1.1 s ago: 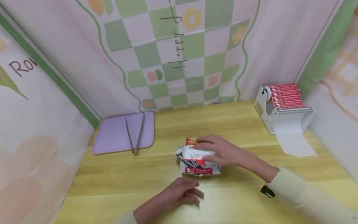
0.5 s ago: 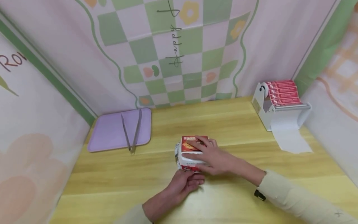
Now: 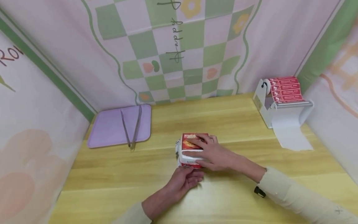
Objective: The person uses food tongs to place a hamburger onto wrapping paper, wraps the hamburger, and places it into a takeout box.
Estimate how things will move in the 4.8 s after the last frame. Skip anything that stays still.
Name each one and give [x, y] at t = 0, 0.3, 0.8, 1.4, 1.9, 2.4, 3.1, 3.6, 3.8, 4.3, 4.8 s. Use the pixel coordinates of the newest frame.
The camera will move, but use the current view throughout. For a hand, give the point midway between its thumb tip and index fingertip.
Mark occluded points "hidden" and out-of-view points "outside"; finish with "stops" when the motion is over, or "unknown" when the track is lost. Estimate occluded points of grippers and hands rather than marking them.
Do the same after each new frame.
right hand: [197, 157] [197, 157] [196, 155] [196, 149] [197, 152] [196, 156] [195, 156] [195, 153] [195, 156] stops

